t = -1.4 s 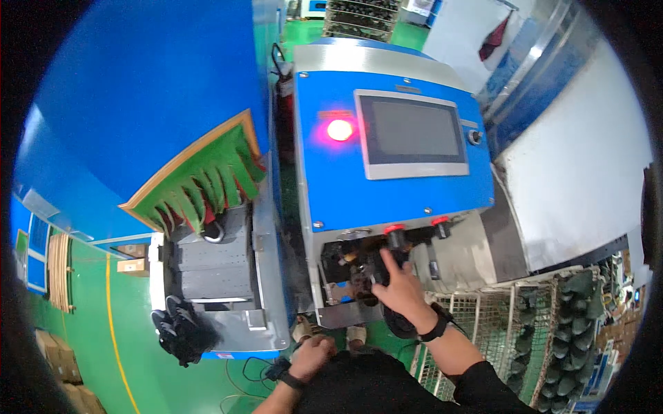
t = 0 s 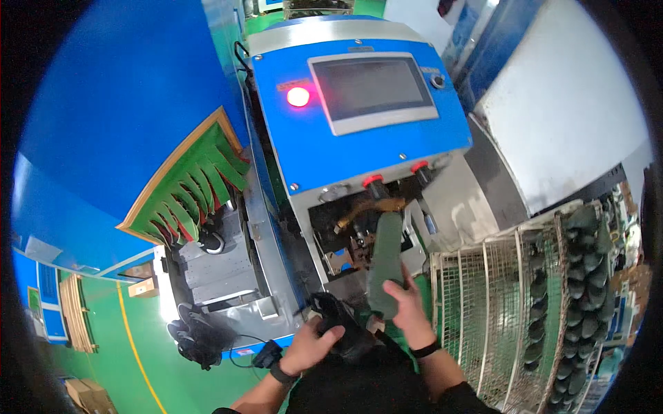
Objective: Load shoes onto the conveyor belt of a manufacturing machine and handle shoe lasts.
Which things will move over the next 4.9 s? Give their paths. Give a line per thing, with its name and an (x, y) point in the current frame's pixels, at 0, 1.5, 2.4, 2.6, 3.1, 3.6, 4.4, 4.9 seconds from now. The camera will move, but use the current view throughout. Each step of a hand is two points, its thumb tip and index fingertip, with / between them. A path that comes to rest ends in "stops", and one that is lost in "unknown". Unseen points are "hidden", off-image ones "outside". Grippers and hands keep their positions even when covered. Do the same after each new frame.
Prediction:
black sneaker with white trim: (342, 326) (227, 298) (226, 313) stops
black sneaker with white trim: (211, 237) hidden (204, 250) (205, 248) (328, 289) (425, 311) (419, 255) (391, 247)
green shoe last: hidden hidden hidden hidden (298, 296) (378, 300) hidden hidden
left hand: (341, 327)/(328, 321) (230, 335)/(234, 330) (205, 243)/(200, 252) (201, 258)/(204, 256) (337, 325)/(309, 285) (396, 327)/(386, 308) (372, 299)/(375, 306) (356, 280)/(360, 286)
right hand: (388, 284)/(392, 260) (581, 341)/(578, 336) (323, 202)/(324, 162) (311, 199)/(321, 163) (346, 318)/(331, 252) (424, 293)/(406, 298) (410, 260)/(416, 219) (383, 240)/(386, 203)

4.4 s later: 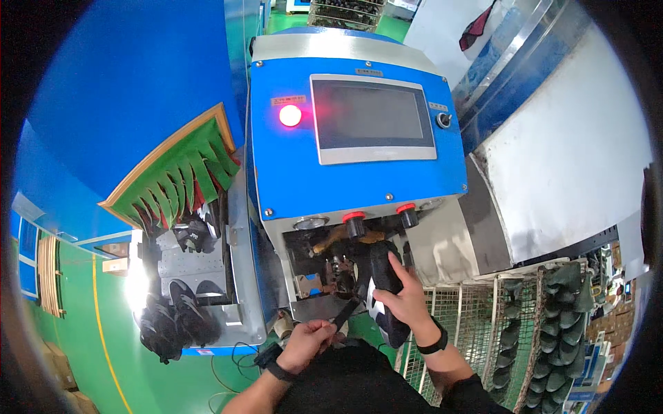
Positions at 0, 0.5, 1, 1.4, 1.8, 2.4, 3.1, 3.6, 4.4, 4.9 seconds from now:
black sneaker with white trim: (387, 293) (352, 277) (362, 285) (347, 362) (319, 381) (484, 393) (487, 393) (444, 359) (145, 339) (144, 316)
green shoe last: hidden hidden hidden (361, 296) (372, 308) (449, 378) outside hidden hidden hidden
left hand: (335, 326)/(336, 334) (322, 303)/(326, 310) (338, 314)/(343, 323) (339, 335)/(346, 359) (311, 374)/(307, 365) (419, 404)/(402, 386) (428, 382)/(422, 367) (377, 357)/(370, 344) (185, 364)/(181, 357) (189, 339)/(185, 336)
right hand: (379, 295)/(392, 254) (356, 269)/(365, 233) (363, 297)/(384, 269) (372, 345)/(392, 319) (375, 332)/(382, 308) (441, 403)/(432, 406) outside outside (399, 296)/(399, 281) (359, 311)/(359, 299)

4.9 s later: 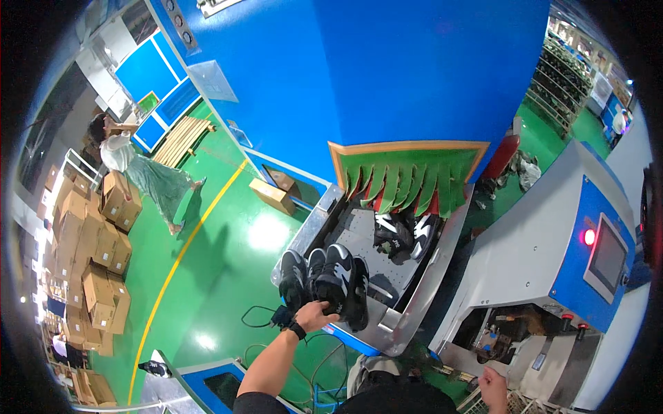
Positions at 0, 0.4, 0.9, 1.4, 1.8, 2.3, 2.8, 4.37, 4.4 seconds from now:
black sneaker with white trim: (334, 277) (429, 346) outside outside outside outside outside hidden hidden
black sneaker with white trim: (315, 269) (368, 314) outside outside outside hidden hidden hidden hidden
black sneaker with white trim: (393, 234) (393, 234) (393, 234) (393, 234) (393, 234) (393, 234) (393, 234) (394, 251) (395, 259)
left hand: (339, 315)/(329, 307) (384, 389)/(368, 372) outside outside outside outside (325, 402)/(330, 402) (377, 233)/(392, 235) (382, 236)/(403, 242)
right hand: (483, 379)/(488, 370) (490, 369)/(494, 360) outside/(457, 400) (459, 408)/(456, 401) (476, 378)/(475, 373) (457, 387)/(456, 378) (489, 372)/(490, 366) (535, 304)/(562, 285) (527, 308)/(558, 286)

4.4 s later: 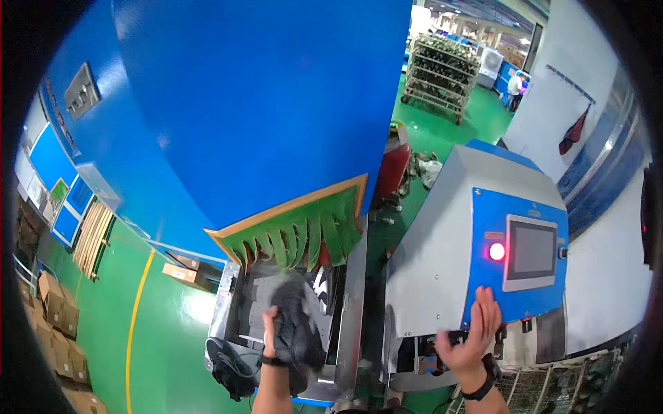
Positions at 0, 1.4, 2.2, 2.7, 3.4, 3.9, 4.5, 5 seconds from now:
black sneaker with white trim: (228, 367) (228, 367) (228, 367) (228, 367) (228, 367) (228, 367) (228, 367) (214, 368)
black sneaker with white trim: (296, 323) (465, 368) (469, 376) outside outside (483, 409) outside (240, 364)
green shoe last: hidden hidden hidden (457, 376) (488, 405) hidden hidden hidden
left hand: (276, 306)/(299, 304) (425, 386)/(426, 391) (443, 387)/(443, 390) outside outside outside outside (249, 386)/(241, 386)
right hand: (445, 335)/(474, 305) (458, 369)/(468, 336) (463, 382)/(490, 362) (457, 393)/(456, 378) outside/(491, 412) (496, 398)/(502, 400) (495, 391)/(495, 388) (459, 384)/(457, 378)

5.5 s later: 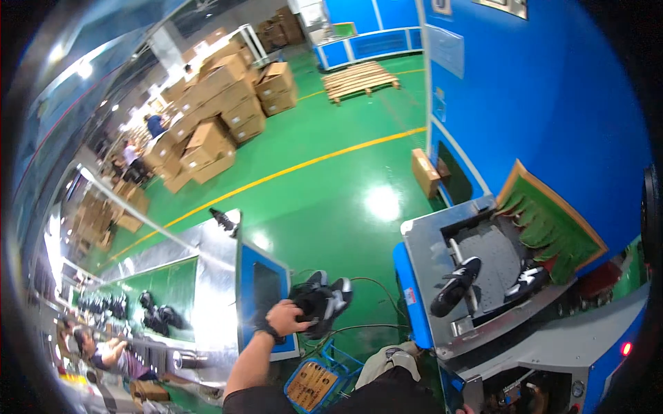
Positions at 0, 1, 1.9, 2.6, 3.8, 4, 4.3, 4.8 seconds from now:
black sneaker with white trim: (526, 283) (524, 284) (526, 379) outside outside outside outside outside
left hand: (308, 324)/(300, 315) (514, 303)/(509, 279) (475, 394)/(485, 380) outside (371, 228)/(376, 231) (451, 314)/(448, 322) outside outside
right hand: (462, 412)/(464, 409) (578, 365)/(598, 364) (512, 386)/(543, 383) outside outside outside outside outside

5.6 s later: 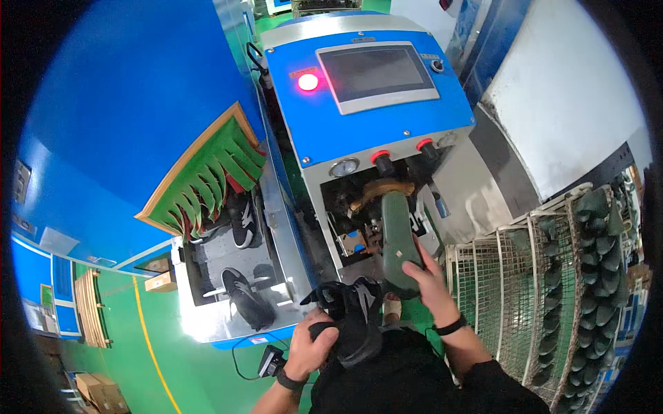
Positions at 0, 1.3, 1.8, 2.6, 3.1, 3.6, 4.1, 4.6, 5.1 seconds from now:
black sneaker with white trim: (350, 316) hidden (288, 343) (209, 331) stops
black sneaker with white trim: hidden hidden hidden (203, 233) (212, 226) (303, 265) (435, 265) (402, 231) (399, 227)
green shoe last: hidden hidden hidden hidden hidden (284, 283) (404, 244) hidden hidden
left hand: (336, 330)/(332, 326) (430, 317)/(410, 307) (245, 363)/(249, 353) (211, 265)/(199, 247) (211, 242)/(196, 233) (311, 307)/(286, 271) (407, 310)/(400, 323) (369, 274)/(373, 280) (363, 271)/(369, 277)
right hand: (405, 265)/(412, 236) (505, 272)/(507, 274) (477, 271)/(476, 269) (319, 174)/(321, 149) (317, 177)/(315, 160) (323, 294)/(313, 226) (438, 261)/(434, 238) (395, 236)/(391, 197) (395, 236)/(403, 199)

